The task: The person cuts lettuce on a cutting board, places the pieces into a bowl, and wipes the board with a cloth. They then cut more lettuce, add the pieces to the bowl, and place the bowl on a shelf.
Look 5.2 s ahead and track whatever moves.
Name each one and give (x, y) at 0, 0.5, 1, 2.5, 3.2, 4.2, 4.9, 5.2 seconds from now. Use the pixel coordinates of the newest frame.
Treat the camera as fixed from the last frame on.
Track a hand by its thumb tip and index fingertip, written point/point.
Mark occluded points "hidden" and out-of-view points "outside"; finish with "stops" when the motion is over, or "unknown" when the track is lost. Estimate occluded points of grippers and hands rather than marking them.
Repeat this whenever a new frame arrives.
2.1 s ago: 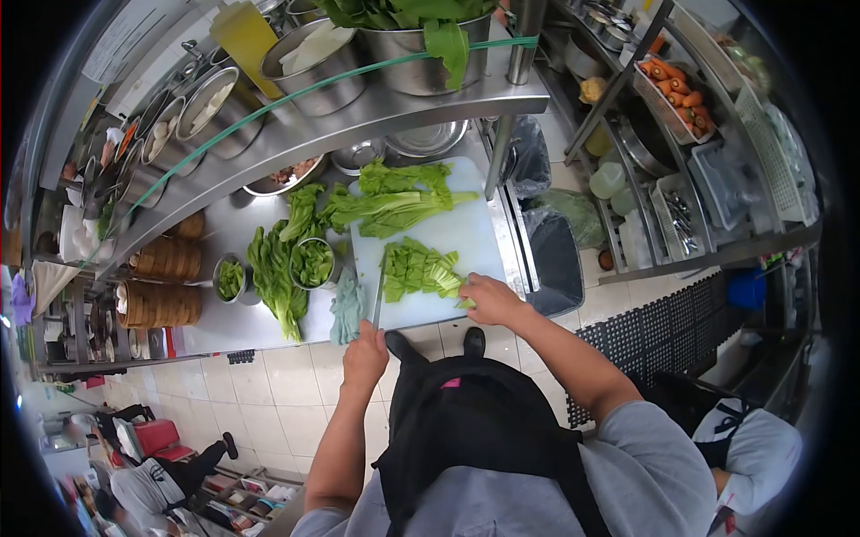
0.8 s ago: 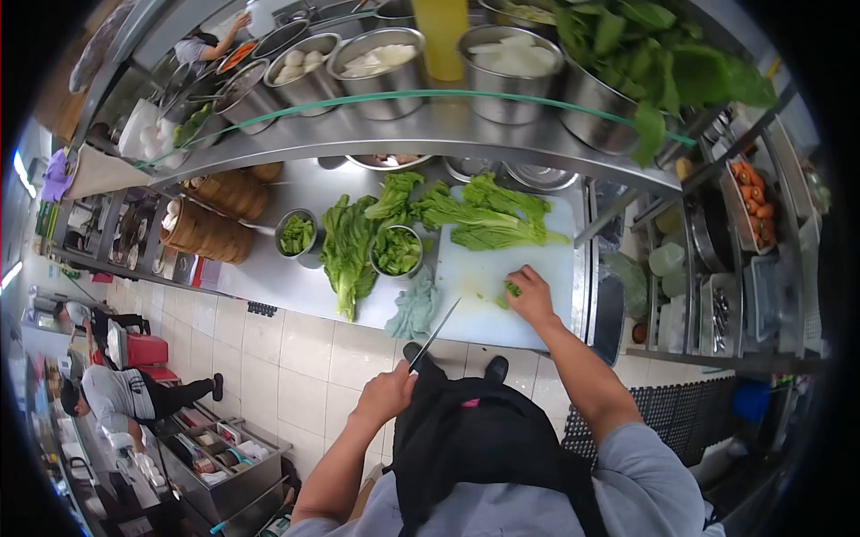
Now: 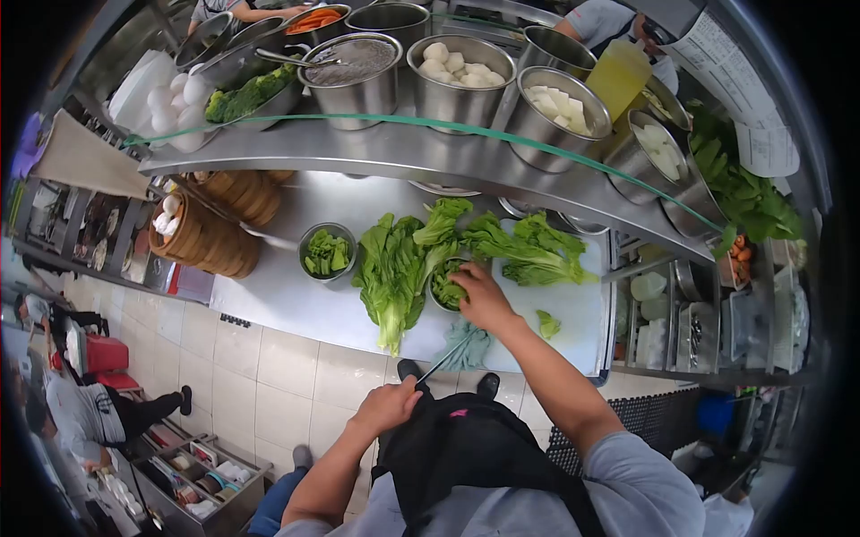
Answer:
orange-handled kitchen knife: (438, 365) (439, 357) (435, 357) (408, 365) (417, 365) (489, 362) (550, 328) (543, 336)
long dark green lettuce head: (508, 243) (508, 243) (508, 243) (508, 243) (508, 250) (535, 324) (540, 253) (543, 251)
left hand: (419, 392)/(409, 386) (420, 379)/(413, 369) (413, 379)/(406, 369) (387, 390)/(379, 382) (394, 387)/(387, 378) (457, 386)/(449, 376) (520, 345)/(538, 329) (479, 296)/(490, 283)
right hand: (458, 296)/(451, 274) (485, 299)/(488, 274) (528, 322)/(535, 317) (442, 311)/(441, 307) (527, 254)/(532, 241) (568, 347)/(569, 332) (572, 283)/(564, 273) (566, 286)/(568, 268)

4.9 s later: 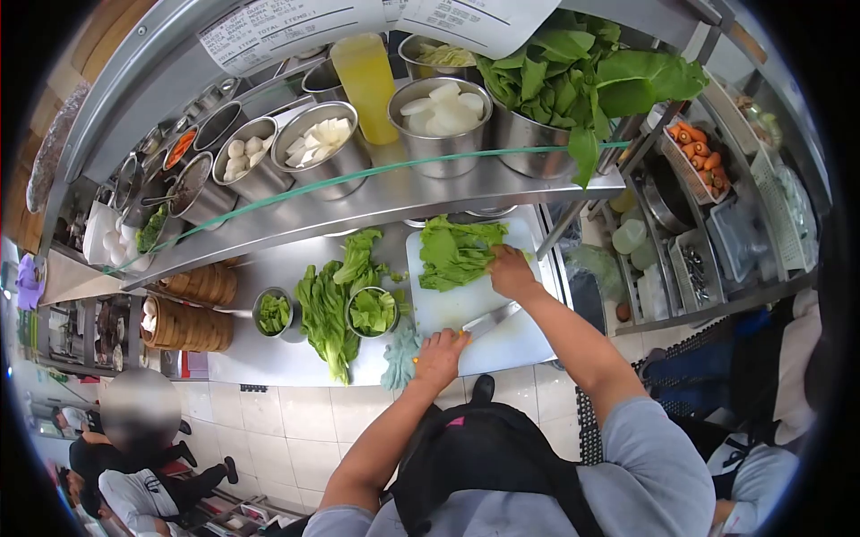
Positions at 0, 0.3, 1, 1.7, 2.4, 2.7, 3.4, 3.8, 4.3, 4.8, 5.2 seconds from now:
orange-handled kitchen knife: (473, 325) (455, 344) stops
long dark green lettuce head: (464, 251) (464, 248) (401, 279) (309, 304) hidden hidden hidden hidden hidden hidden hidden
small lettuce head: (357, 258) (357, 258) (357, 258) (357, 258) (357, 258) (354, 283) (496, 287) (593, 310) (578, 320) stops
bunch of leafy lettuce heads: (327, 317) (327, 317) (327, 317) (327, 317) (319, 311) (303, 325) (319, 347) (478, 308) (581, 285) (565, 287) (544, 306)
left hand: (453, 349)/(467, 328) (380, 317)/(385, 302) (407, 311)/(409, 306) (302, 348)/(302, 338) (333, 351)/(308, 332) (314, 362)/(305, 343) (315, 415)/(329, 378) (470, 378)/(465, 347) (550, 314)/(549, 311) (515, 342)/(529, 322) (496, 357)/(510, 346)
right hand: (497, 270)/(486, 263) (491, 275)/(487, 258) (411, 270)/(406, 272) (556, 303)/(556, 287) (328, 303)/(324, 292) (350, 298)/(346, 269) (495, 296)/(492, 268) (605, 315)/(627, 294) (588, 322)/(563, 302) (576, 333)/(553, 312) (552, 346)/(527, 332)

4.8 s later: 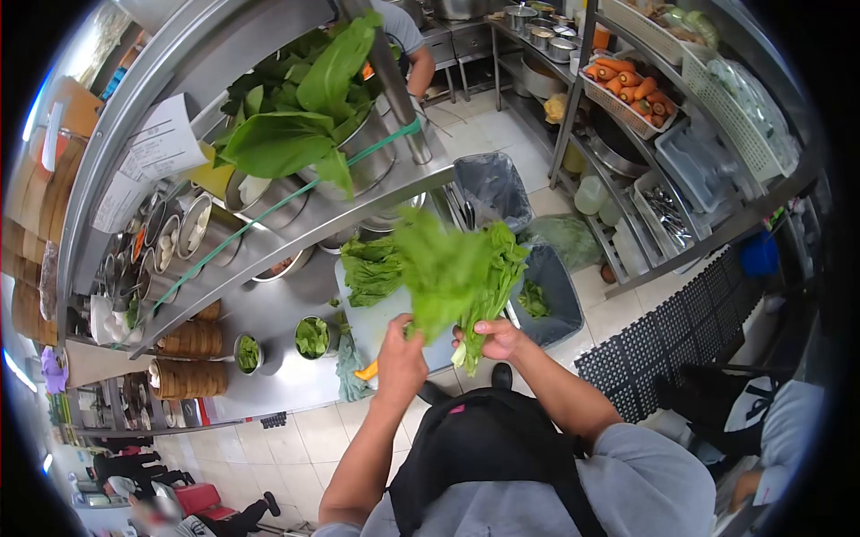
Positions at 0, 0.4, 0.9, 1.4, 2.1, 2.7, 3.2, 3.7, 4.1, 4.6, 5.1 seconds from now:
orange-handled kitchen knife: (368, 371) (368, 371) (368, 371) (368, 371) (368, 371) (368, 371) (368, 371) (394, 350) (397, 391) (396, 390) (386, 388)
long dark green lettuce head: hidden hidden hidden (397, 314) (401, 309) (368, 263) (359, 257) (388, 246) (381, 276) (385, 289) (413, 320)
bunch of leafy lettuce heads: (460, 279) (446, 302) (406, 314) (354, 333) (349, 329) (257, 358) (294, 355) stops
left hand: (414, 345)/(421, 324) (404, 361)/(413, 349) (392, 370)/(384, 356) (375, 366)/(361, 350) (367, 370)/(356, 345) (288, 390)/(279, 382) (315, 370)/(304, 357) (394, 370)/(388, 351) (399, 420)/(390, 402) (403, 421)/(397, 412) (396, 413)/(396, 404)
right hand: (479, 324)/(454, 307) (459, 341)/(435, 331) (405, 347)/(399, 328) (400, 343)/(379, 327) (398, 337)/(375, 333) (377, 278)/(374, 268) (373, 255)/(374, 250) (386, 221)/(383, 229) (391, 297)/(393, 263) (404, 295)/(397, 295) (429, 325)/(432, 313)

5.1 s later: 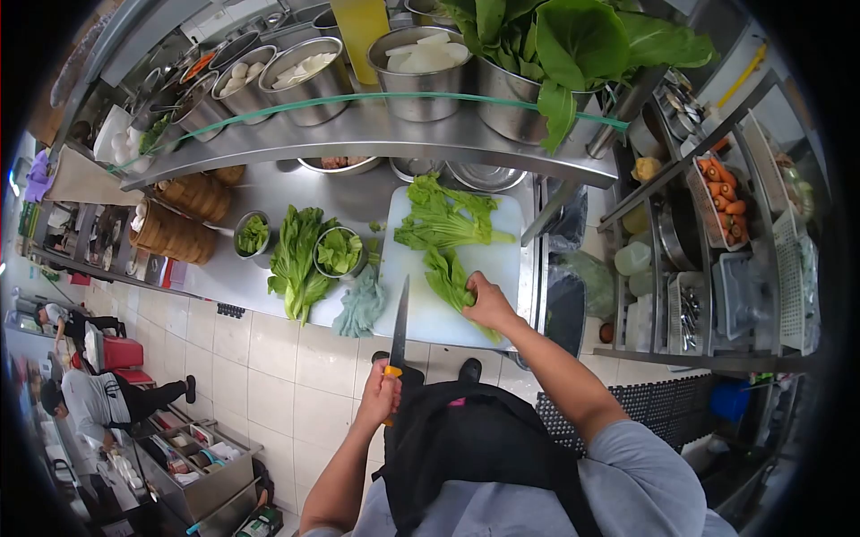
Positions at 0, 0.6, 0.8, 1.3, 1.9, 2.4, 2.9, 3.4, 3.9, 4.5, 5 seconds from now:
orange-handled kitchen knife: (398, 342) (414, 358) (396, 354) (380, 354) (415, 328) (426, 316) (424, 314) (397, 317) (432, 327) (445, 330) (451, 323)
long dark green lettuce head: (454, 286) (474, 280) (478, 283) (459, 297) (456, 300) (461, 294) (462, 291) (462, 300) (463, 298) (455, 298) (456, 297)
left hand: (392, 371)/(395, 362) (401, 381)/(407, 374) (388, 377)/(392, 375) (382, 374)/(379, 378) (413, 358)/(403, 356) (423, 343)/(411, 341) (418, 341)/(406, 336) (394, 349)/(381, 346) (428, 354)/(417, 350) (438, 362)/(426, 356) (440, 354)/(430, 347)
right hand: (467, 299)/(475, 289) (480, 290)/(477, 281) (483, 290)/(473, 268) (484, 315)/(474, 288) (443, 313)/(439, 294) (446, 302)/(445, 289) (455, 289)/(452, 280) (464, 313)/(464, 278) (458, 312)/(453, 297) (469, 314)/(465, 302) (486, 317)/(485, 304)

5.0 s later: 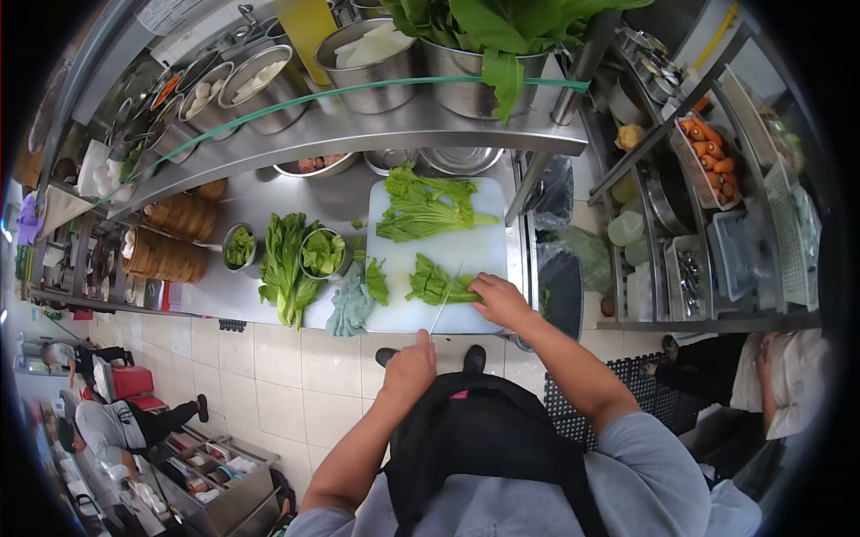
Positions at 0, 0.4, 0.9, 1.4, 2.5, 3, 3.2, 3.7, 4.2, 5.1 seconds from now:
orange-handled kitchen knife: (439, 311) (445, 300) (457, 301) (465, 301) (418, 312) (389, 319) (393, 288) (452, 274) (411, 279) (411, 279)
long dark green lettuce head: (443, 285) (448, 284) (451, 285) (450, 283) (446, 283) (447, 288) (455, 294) (489, 298) (292, 251) (316, 254)
left hand: (433, 344)/(422, 338) (437, 331)/(426, 328) (449, 330)/(438, 324) (453, 332)/(443, 327) (414, 346)/(401, 343) (367, 347)/(365, 335) (373, 331)/(366, 326) (414, 292)/(427, 275) (301, 324)/(303, 303) (320, 262)/(322, 257)
right hand: (476, 302)/(474, 289) (487, 301)/(488, 281) (498, 308)/(499, 294) (495, 311)/(495, 293) (456, 322)/(456, 271) (443, 301)/(442, 282) (451, 302)/(454, 287) (477, 291)/(483, 283) (300, 245)/(302, 232) (330, 264)/(328, 262)

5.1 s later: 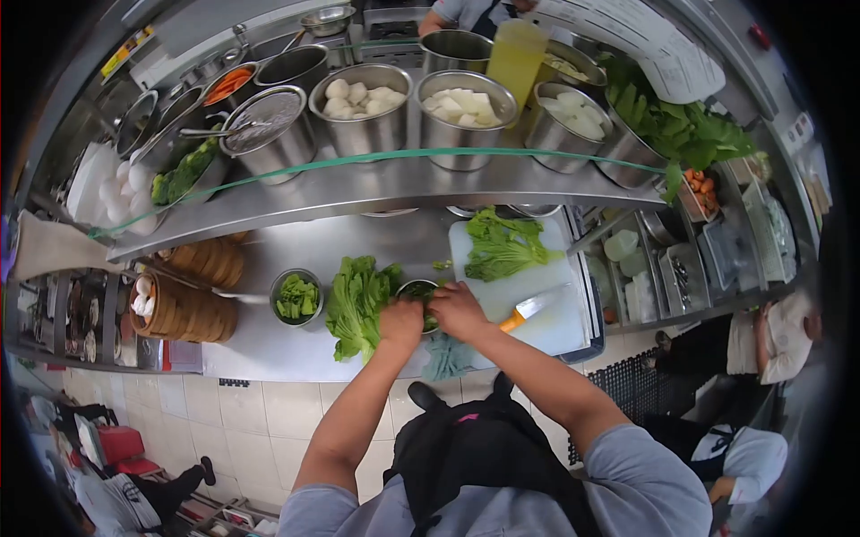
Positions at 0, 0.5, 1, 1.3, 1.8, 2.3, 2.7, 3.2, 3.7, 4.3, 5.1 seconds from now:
orange-handled kitchen knife: (524, 311) (524, 311) (531, 311) (526, 312) (493, 328) (529, 318) (523, 325) (503, 341) (522, 343) (534, 342) (547, 326)
broad pale green lettuce head: (507, 256) (507, 256) (502, 256) (519, 241) (528, 302) (524, 310) (524, 311) (537, 313) (520, 317) (522, 316) (530, 316)
left hand: (416, 308)/(414, 303) (416, 302)/(417, 293) (505, 338)/(505, 332) (506, 336)/(512, 315) (491, 359)/(478, 340) (526, 352)/(516, 346) (521, 355)/(514, 350) (498, 372)/(485, 365) (519, 371)/(509, 364) (530, 373)/(520, 364) (539, 360)/(530, 353)
right hand: (436, 309)/(433, 307) (493, 277)/(491, 276) (530, 265)/(525, 262) (544, 243)/(542, 245) (553, 295)/(547, 289) (541, 327)/(536, 297) (539, 329)/(535, 309) (556, 327)/(556, 298) (541, 324)/(535, 304) (544, 329)/(543, 307) (564, 336)/(566, 317)

